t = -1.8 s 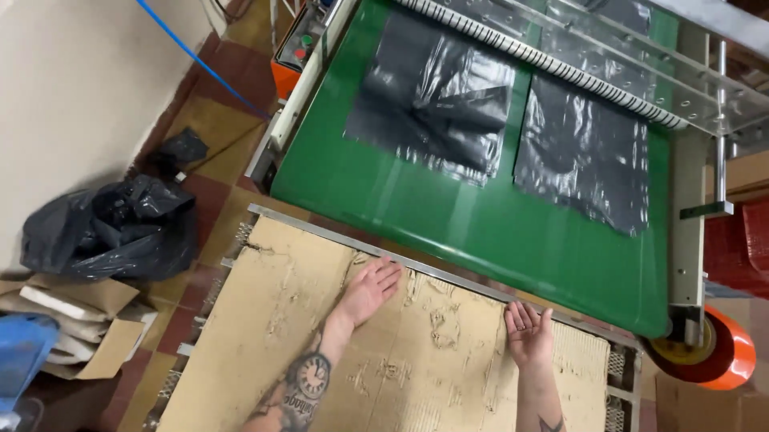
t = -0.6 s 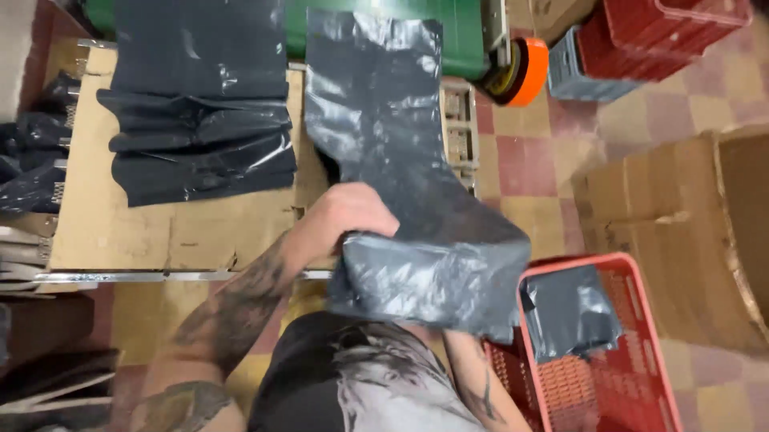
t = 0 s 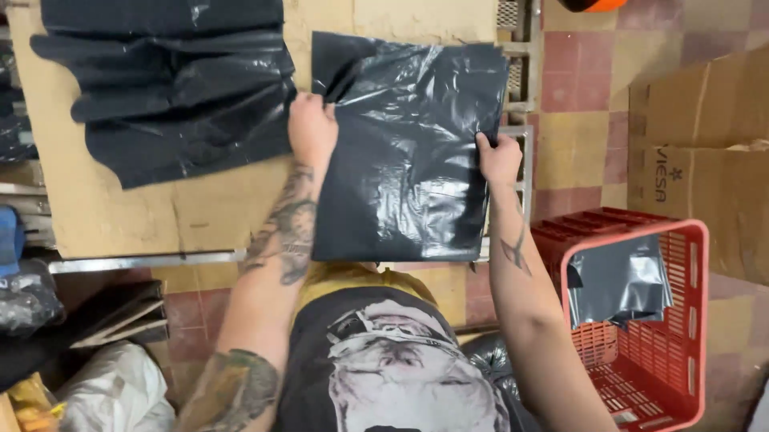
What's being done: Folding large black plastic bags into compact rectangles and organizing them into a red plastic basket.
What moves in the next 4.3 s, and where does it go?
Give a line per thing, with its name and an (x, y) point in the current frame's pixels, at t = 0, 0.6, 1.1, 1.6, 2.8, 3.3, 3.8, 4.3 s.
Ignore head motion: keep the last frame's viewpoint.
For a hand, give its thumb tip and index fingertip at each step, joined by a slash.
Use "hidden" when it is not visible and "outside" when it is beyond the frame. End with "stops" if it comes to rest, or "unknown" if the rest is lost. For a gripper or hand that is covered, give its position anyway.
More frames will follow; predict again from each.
stack of black plastic bags: (406, 146) (394, 121) (393, 144) (392, 146) (443, 158) (429, 155) (439, 149) (439, 149)
stack of black plastic bags: (174, 78) (174, 78) (174, 78) (174, 78) (174, 78) (144, 55) (125, 124) (170, 113)
left hand: (325, 112)/(318, 105) (342, 70)/(327, 63) (308, 128)/(317, 127) (357, 142)/(336, 110) (411, 193)/(409, 174) (233, 138)/(215, 71) (221, 234)/(210, 173) (135, 189)/(128, 208)
right hand: (477, 136)/(487, 138) (462, 95)/(473, 84) (475, 162)/(461, 158) (438, 145)/(465, 112) (395, 138)/(393, 107) (366, 188)/(369, 174) (316, 123)/(309, 144) (284, 149)/(310, 148)

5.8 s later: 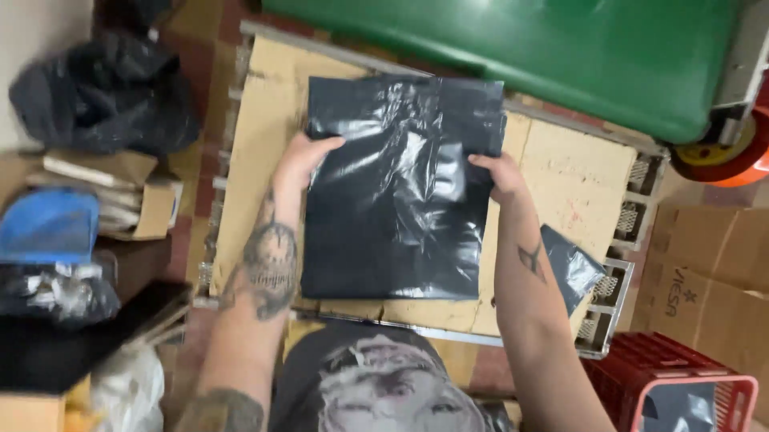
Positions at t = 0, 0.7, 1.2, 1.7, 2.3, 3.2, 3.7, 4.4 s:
stack of black plastic bags: (400, 186) (406, 182) (411, 185) (410, 171) (405, 198) (434, 225) (431, 227) (499, 229)
left hand: (350, 135)/(323, 130) (356, 152)/(323, 154) (353, 173)/(327, 159) (347, 140)/(335, 110) (352, 183)/(362, 169) (374, 260)/(378, 258) (437, 246)/(430, 230) (435, 249)/(434, 233)
right hand: (461, 154)/(473, 147) (461, 163)/(482, 157) (462, 164)/(485, 157) (493, 159)/(508, 128) (469, 215)/(454, 188) (404, 195)/(418, 177) (441, 213)/(423, 210) (539, 225)/(555, 212)

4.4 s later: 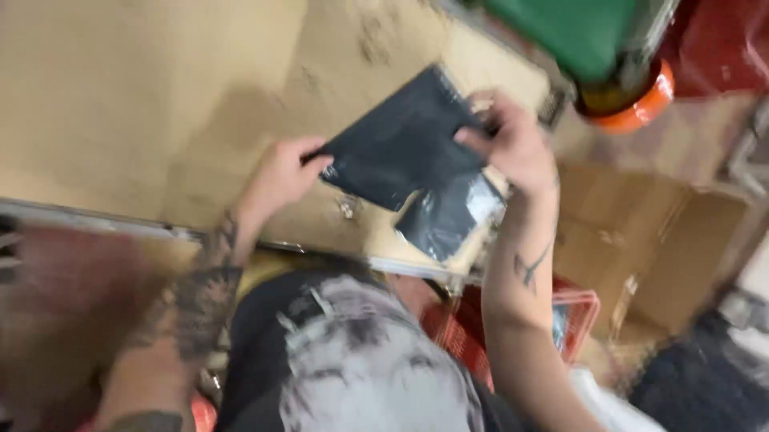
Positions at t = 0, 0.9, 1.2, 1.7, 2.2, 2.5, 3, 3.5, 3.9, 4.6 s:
stack of black plastic bags: (451, 218) (469, 239) hidden hidden hidden hidden hidden hidden hidden hidden
stack of black plastic bags: (402, 138) (441, 194) (331, 166) (299, 165) (306, 159) (277, 171) (557, 331) (507, 316) (500, 309) (526, 309)
left hand: (330, 167)/(331, 147) (412, 245)/(410, 232) (257, 193)/(238, 171) (252, 172)/(214, 133) (241, 180)/(209, 144) (267, 178)/(232, 134) (577, 351)/(579, 342) (540, 352)/(548, 336) (505, 351)/(521, 322) (393, 265)/(376, 254)
right hand: (448, 139)/(466, 125) (496, 228)/(508, 208) (406, 187)/(413, 149) (264, 162)/(245, 120) (310, 150)/(323, 101) (331, 187)/(337, 168) (641, 400)/(656, 393) (564, 363)/(580, 352) (551, 337)/(575, 323) (461, 274)/(471, 253)

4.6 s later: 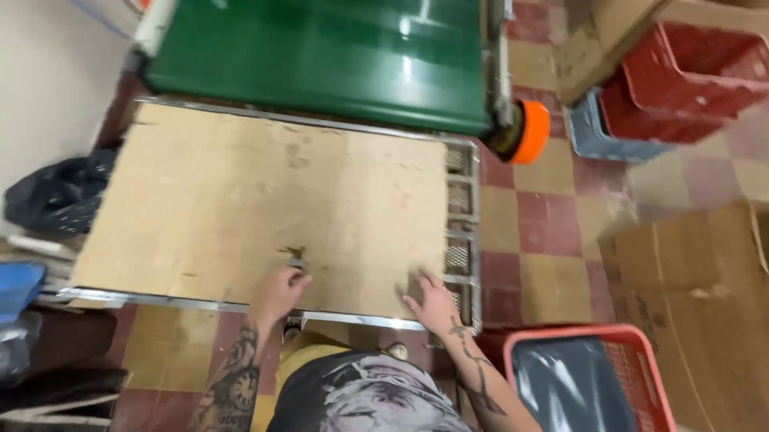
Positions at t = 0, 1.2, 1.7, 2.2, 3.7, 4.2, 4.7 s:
stack of black plastic bags: hidden outside outside outside (338, 40) (340, 222) (354, 201)
stack of black plastic bags: hidden outside outside outside (202, 44) (221, 115) (221, 115)
left hand: (310, 277)/(305, 279) (207, 261)/(197, 224) (196, 259)/(156, 219) (204, 261)/(162, 222) (251, 177)/(238, 173) (293, 267)/(316, 264) (306, 182)/(301, 181)
right hand: (405, 297)/(416, 278) (366, 281)/(397, 259) unknown

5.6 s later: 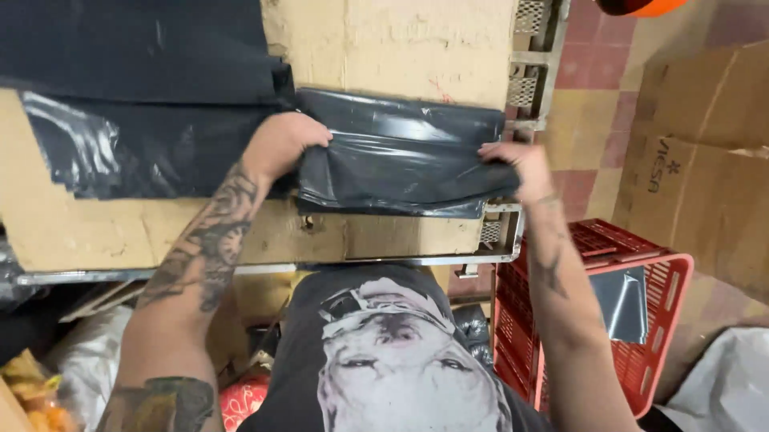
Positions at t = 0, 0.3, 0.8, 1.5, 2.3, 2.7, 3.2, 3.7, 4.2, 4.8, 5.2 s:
stack of black plastic bags: (402, 154) (415, 152) (407, 161) (440, 170) (434, 166) (431, 153) stops
stack of black plastic bags: (144, 102) (144, 102) (144, 102) (144, 102) (78, 124) (74, 112) (67, 236) (137, 294) outside (104, 167) (116, 162)
left hand: (314, 140)/(328, 144) (383, 145)/(392, 120) (362, 187)/(307, 158) (456, 235)/(452, 213) (215, 200)/(187, 151) (208, 148)/(210, 126) (136, 279)/(116, 285) (179, 306)/(134, 277) outside (30, 77)/outside (60, 82)/(33, 75)
right hand: (484, 171)/(481, 157) (460, 162)/(446, 126) (384, 128)/(426, 95) (530, 155)/(518, 142) (388, 203)/(390, 192) (316, 223)/(319, 223) (286, 234)/(303, 212) (314, 242)/(329, 209) (331, 350)/(317, 293) (232, 71)/(273, 50) (239, 68)/(271, 51)

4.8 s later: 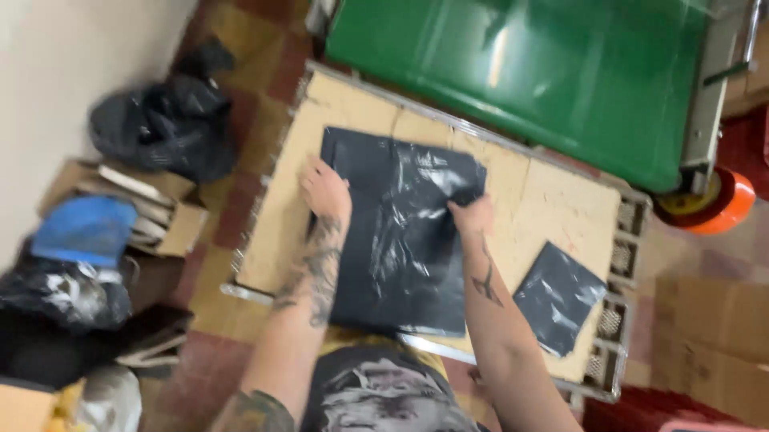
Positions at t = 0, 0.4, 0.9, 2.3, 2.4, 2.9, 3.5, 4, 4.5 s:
stack of black plastic bags: (399, 234) (396, 236) (386, 224) (395, 239) (397, 238) (421, 241) (437, 257) (563, 299) (564, 289)
left hand: (340, 175)/(317, 162) (347, 181)/(328, 173) (348, 180)/(333, 171) (340, 267)/(296, 235) (336, 260)/(310, 251) (439, 296)/(442, 279) (408, 264)/(396, 247) (531, 315)/(511, 315) (490, 295)/(478, 280)
right hand: (447, 204)/(476, 199) (447, 204)/(462, 200) (447, 200)/(458, 196) (357, 225)/(386, 201) (356, 220)/(388, 200) (462, 227)/(453, 220) (451, 253)/(453, 234) (570, 282)/(577, 263) (605, 295)/(605, 270)

